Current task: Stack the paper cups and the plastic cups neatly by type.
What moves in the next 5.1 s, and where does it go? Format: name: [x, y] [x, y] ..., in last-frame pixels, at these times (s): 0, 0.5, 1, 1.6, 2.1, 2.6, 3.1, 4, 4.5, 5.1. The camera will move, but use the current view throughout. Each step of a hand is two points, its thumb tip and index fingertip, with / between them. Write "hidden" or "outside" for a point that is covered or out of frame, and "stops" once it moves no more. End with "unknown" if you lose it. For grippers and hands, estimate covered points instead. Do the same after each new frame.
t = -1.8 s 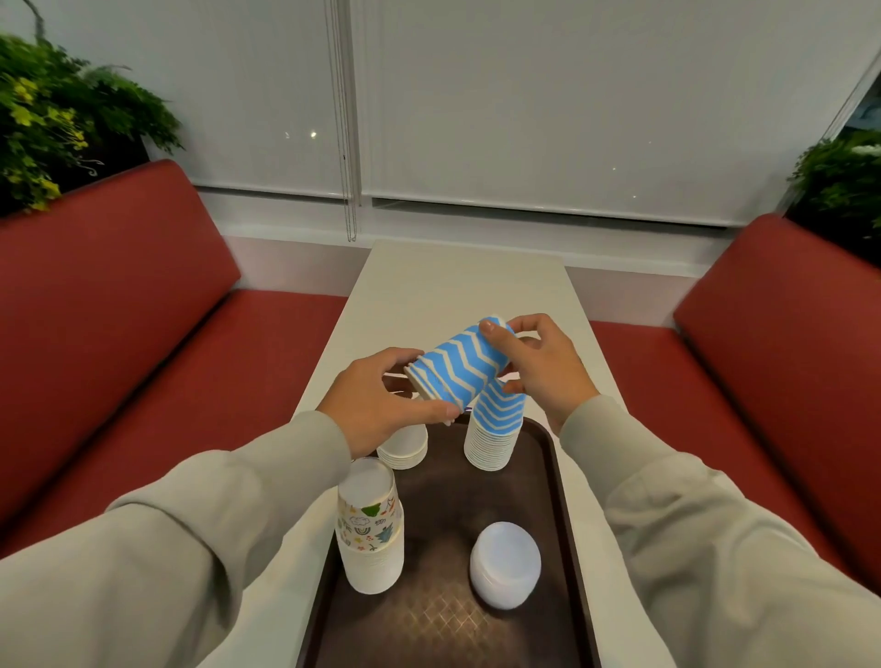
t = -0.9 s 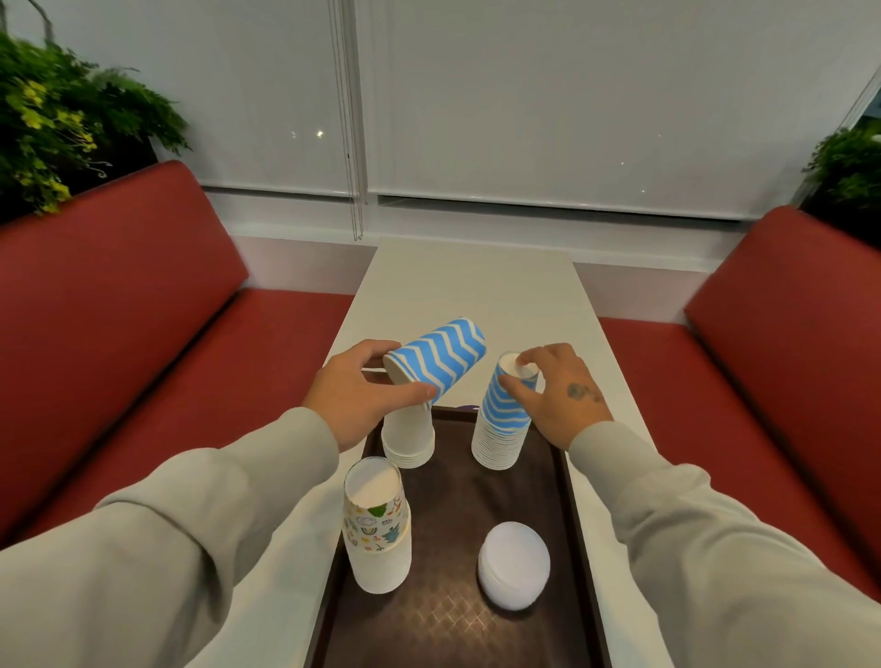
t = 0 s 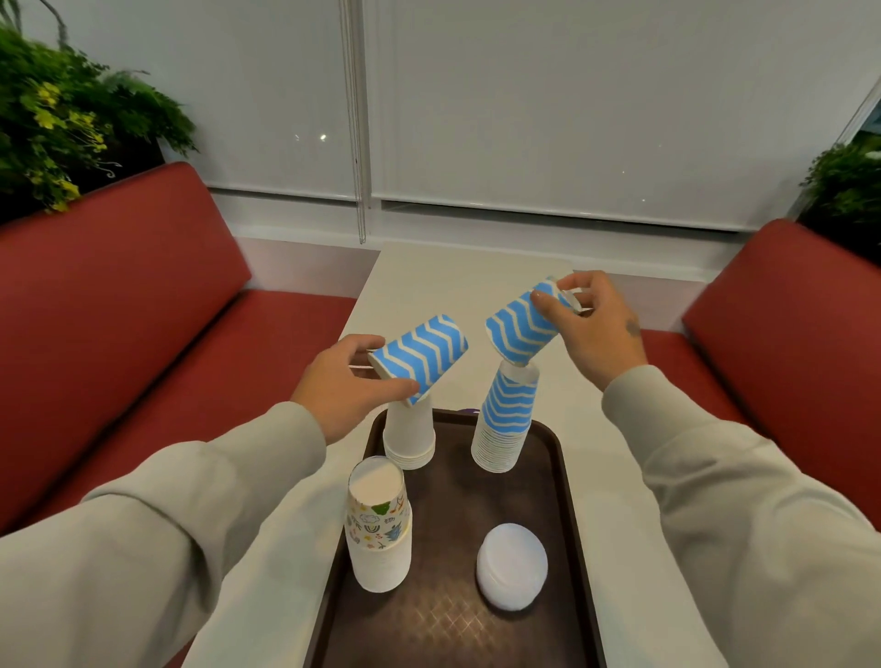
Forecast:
blue zigzag paper cup: [527, 322] [510, 393] [513, 403] [513, 403] hidden hidden hidden hidden hidden hidden
blue zigzag paper cup: [421, 355] [435, 354] [463, 348] [531, 347] [511, 391] stops
left hand: [413, 385]/[388, 342] [426, 378]/[405, 343] [469, 388]/[440, 340] [443, 392]/[429, 355] [431, 412]/[422, 379] [421, 440]/[407, 378] unknown
right hand: [538, 290]/[557, 287] [505, 387]/[522, 372] [470, 330]/[494, 307] [525, 337]/[552, 315] [516, 390]/[529, 357] [476, 447]/[492, 381] unknown

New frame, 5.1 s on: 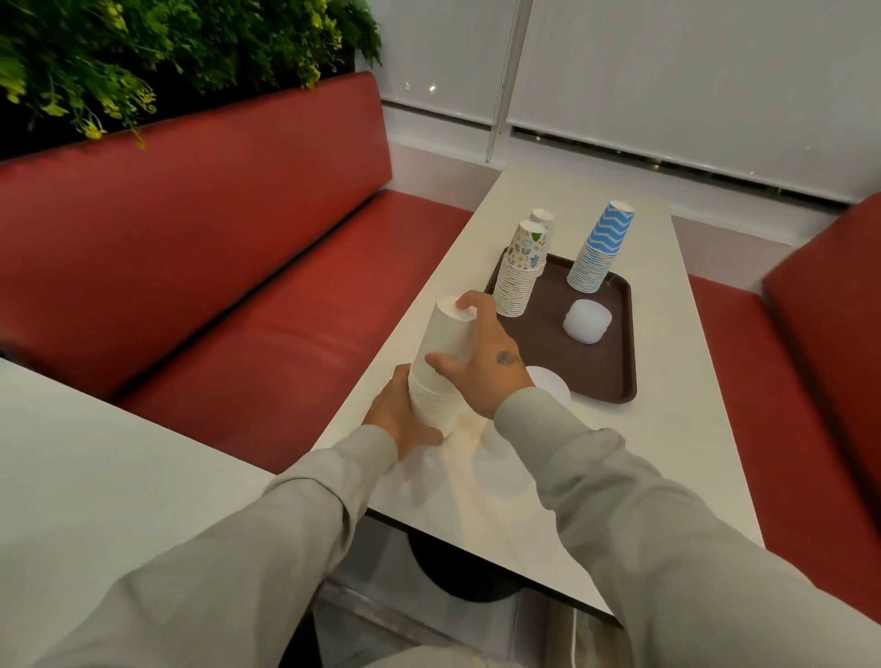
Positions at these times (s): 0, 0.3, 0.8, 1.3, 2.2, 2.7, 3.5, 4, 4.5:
stack of white paper cups: [440, 366] [435, 319] [457, 223] [523, 151] [496, 196] [483, 213] [498, 208] [501, 206] [475, 209]
white paper cup: hidden hidden hidden hidden [582, 125] [553, 178] [539, 204] stops
white paper cup: hidden hidden hidden hidden hidden hidden [526, 159] [529, 153] [565, 136]
left hand: [443, 435]/[418, 374] [457, 383]/[415, 330] [471, 261]/[442, 215] [537, 165]/[515, 134] [508, 198]/[490, 177] [501, 202]/[480, 202] [515, 204]/[497, 187] [517, 201]/[500, 183] [491, 202]/[469, 192]
right hand: [430, 353]/[456, 304] [425, 310]/[457, 260] [469, 156]/[507, 141] [554, 93]/[581, 86] [586, 123]/[608, 119] [546, 185]/[564, 172] [526, 152]/[542, 151] [537, 140]/[554, 141] [564, 133]/[584, 128]

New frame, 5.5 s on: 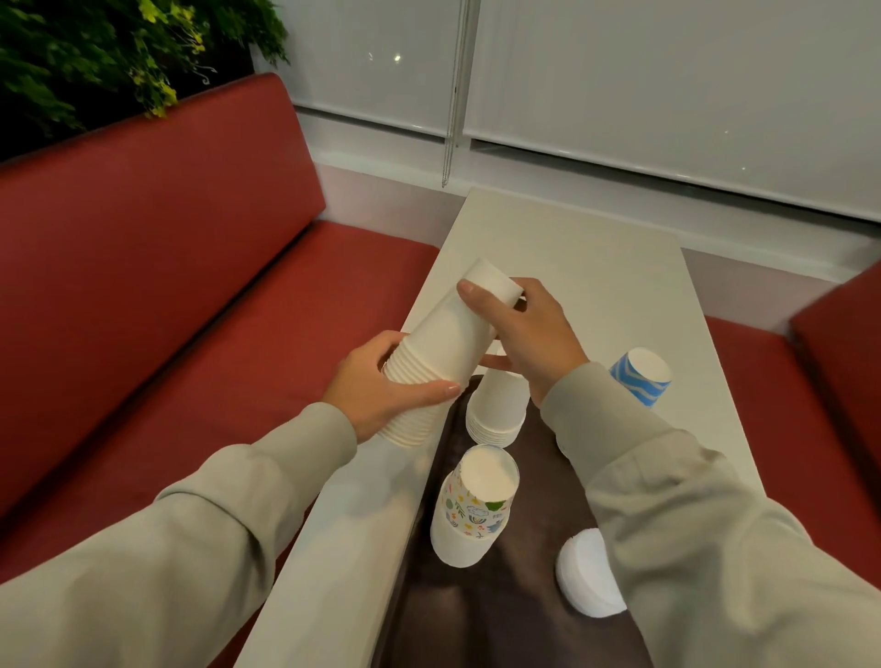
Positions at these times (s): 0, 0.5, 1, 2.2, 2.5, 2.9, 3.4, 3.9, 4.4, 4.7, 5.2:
stack of white paper cups: [435, 358] [406, 352] [416, 346] [396, 358] [411, 342] [446, 331] [446, 351] [419, 369] [413, 359] [442, 343] [442, 360]
white paper cup: [463, 322] [550, 274] [511, 373] [506, 388] hidden hidden hidden hidden hidden hidden hidden
white paper cup: hidden hidden hidden [551, 285] [514, 363] [506, 388] [506, 388] [506, 388] hidden hidden hidden
white paper cup: hidden hidden hidden hidden hidden hidden [475, 320] [519, 293] [520, 360] [506, 386] [506, 386]
left hand: [456, 391]/[428, 346] [420, 381]/[392, 358] [428, 381]/[402, 352] [406, 390]/[378, 361] [425, 376]/[397, 346] [459, 378]/[427, 324] [465, 392]/[436, 334] [431, 414]/[401, 364] [422, 397]/[395, 355] [452, 387]/[422, 336] [465, 395]/[436, 333]
right hand: [466, 280]/[490, 281] [566, 224]/[593, 230] [496, 353]/[540, 309] [549, 251]/[590, 234] [498, 335]/[545, 295] [483, 278]/[524, 260] [488, 276]/[515, 269] [530, 245]/[560, 245] [497, 340]/[547, 297] [492, 296]/[530, 269] [490, 278]/[526, 262]

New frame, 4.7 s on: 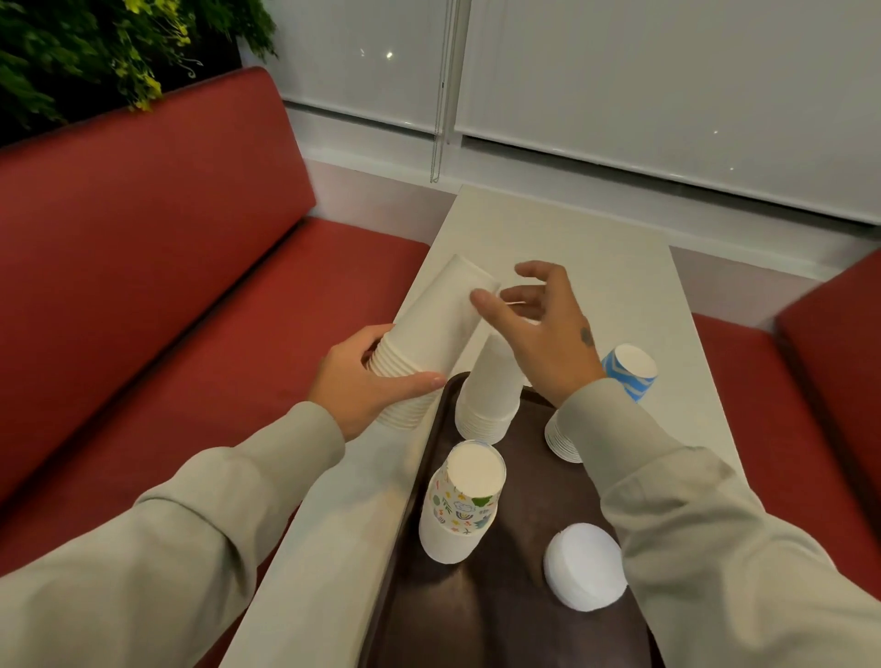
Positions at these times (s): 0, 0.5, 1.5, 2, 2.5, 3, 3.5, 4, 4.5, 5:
stack of white paper cups: [429, 339] [430, 356] [431, 331] [414, 356] [403, 341] [438, 322] [416, 341] [390, 308] [436, 295] [420, 333]
white paper cup: hidden [474, 317] [497, 375] [497, 375] hidden hidden hidden hidden hidden hidden
white paper cup: hidden hidden hidden [500, 288] [514, 335] [499, 373] [499, 373] hidden hidden hidden
white paper cup: hidden hidden hidden hidden hidden hidden [498, 275] [521, 315] [498, 370] [498, 370]
left hand: [439, 383]/[410, 332] [452, 391]/[424, 329] [451, 379]/[416, 319] [433, 392]/[407, 330] [415, 388]/[384, 334] [454, 371]/[423, 309] [442, 374]/[414, 305] [399, 348]/[371, 304] [448, 341]/[417, 284] [453, 367]/[421, 291]
right hand: [479, 291]/[517, 265] [477, 273]/[513, 258] [477, 276]/[512, 257] [515, 244]/[537, 243] [495, 314]/[544, 270] [464, 267]/[506, 244] [508, 229]/[536, 228] [500, 299]/[550, 256] [470, 246]/[509, 233] [502, 237]/[523, 233]

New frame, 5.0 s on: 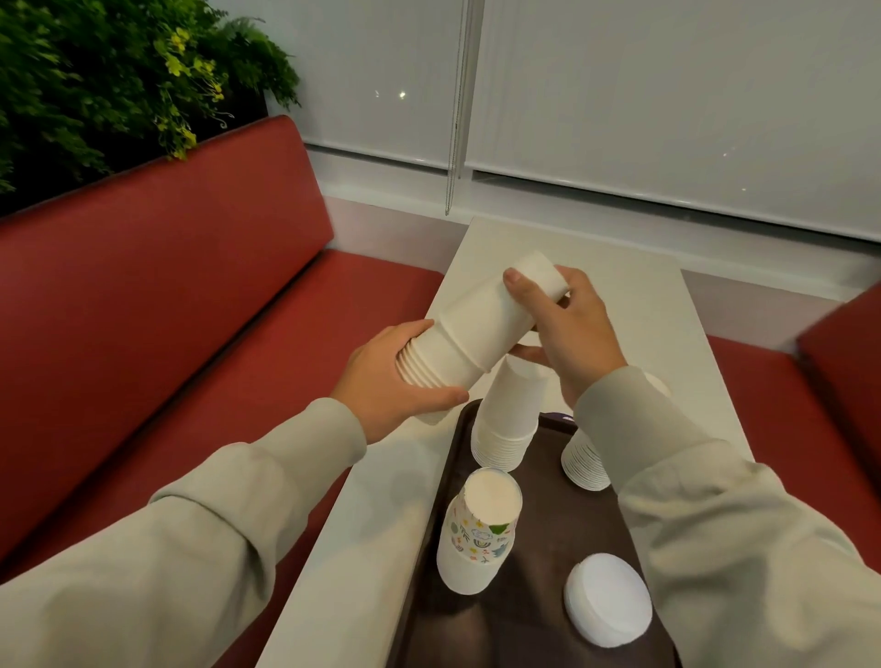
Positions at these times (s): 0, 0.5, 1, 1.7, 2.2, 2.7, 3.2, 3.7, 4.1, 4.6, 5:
stack of white paper cups: [436, 364] [412, 340] [436, 333] [420, 343] [430, 331] [461, 333] [435, 353] [416, 327] [445, 321] [432, 360] [432, 361]
white paper cup: [497, 311] [542, 316] [514, 390] [514, 390] hidden hidden hidden hidden hidden hidden hidden
white paper cup: hidden hidden hidden [565, 264] [528, 364] [517, 388] [517, 388] hidden hidden hidden hidden
white paper cup: hidden hidden hidden hidden hidden hidden [517, 293] [540, 342] [519, 385] stops
left hand: [469, 396]/[437, 323] [422, 385]/[393, 339] [448, 383]/[417, 329] [431, 385]/[402, 332] [446, 373]/[413, 322] [479, 382]/[445, 313] [459, 393]/[425, 325] [428, 370]/[393, 329] [462, 375]/[425, 317] [469, 384]/[438, 326] [473, 381]/[446, 324]
right hand: [512, 272]/[533, 268] [523, 298]/[568, 263] [511, 294]/[541, 274] [571, 222]/[603, 214] [508, 351]/[550, 316] [495, 285]/[525, 266] [533, 249]/[558, 241] [524, 318]/[563, 284] [517, 274]/[538, 259] [515, 257]/[539, 249] [504, 274]/[534, 259]

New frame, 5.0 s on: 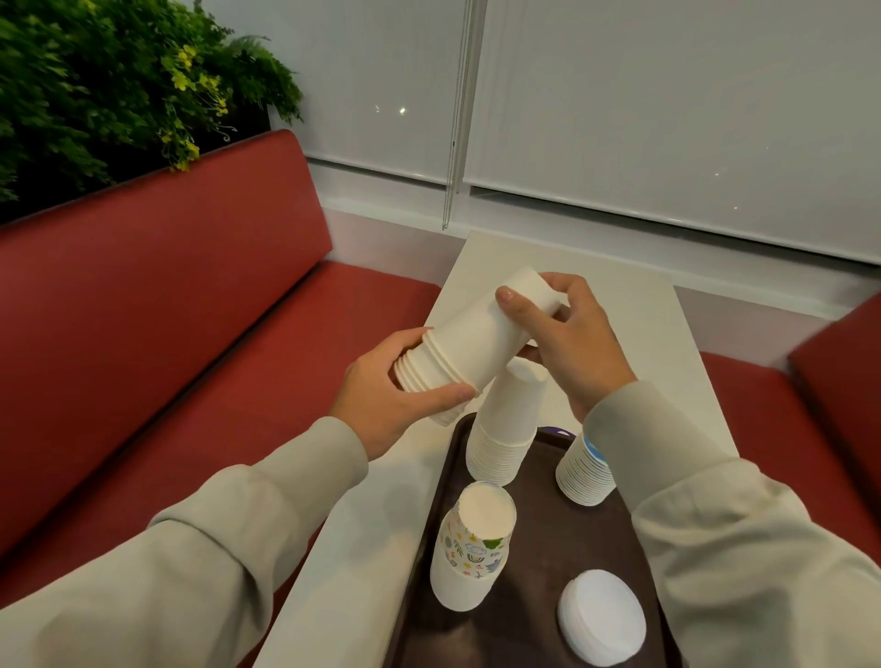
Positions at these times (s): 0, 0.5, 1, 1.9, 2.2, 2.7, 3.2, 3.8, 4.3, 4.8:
stack of white paper cups: [428, 375] [432, 373] [415, 358] [461, 349] [444, 369] [426, 331] [447, 331] [443, 362] [421, 322] [449, 328]
white paper cup: [487, 331] [487, 330] [562, 293] [515, 398] [515, 398] [515, 398] hidden hidden hidden hidden
white paper cup: hidden hidden hidden [481, 334] [494, 337] [575, 285] [517, 392] [517, 392] [517, 392] hidden
white paper cup: hidden hidden hidden hidden hidden hidden hidden [488, 330] [570, 302] [513, 392]
left hand: [468, 395]/[442, 338] [467, 388]/[440, 342] [417, 388]/[395, 358] [472, 386]/[451, 331] [463, 396]/[445, 340] [417, 374]/[399, 344] [434, 373]/[415, 336] [458, 379]/[445, 334] [407, 359]/[391, 338] [431, 363]/[413, 336]
right hand: [500, 290]/[529, 276] [505, 284]/[535, 272] [570, 251]/[603, 241] [485, 292]/[517, 276] [507, 288]/[533, 283] [571, 245]/[615, 224] [513, 331]/[551, 300] [512, 277]/[540, 262] [571, 261]/[608, 235] [498, 383]/[521, 342]

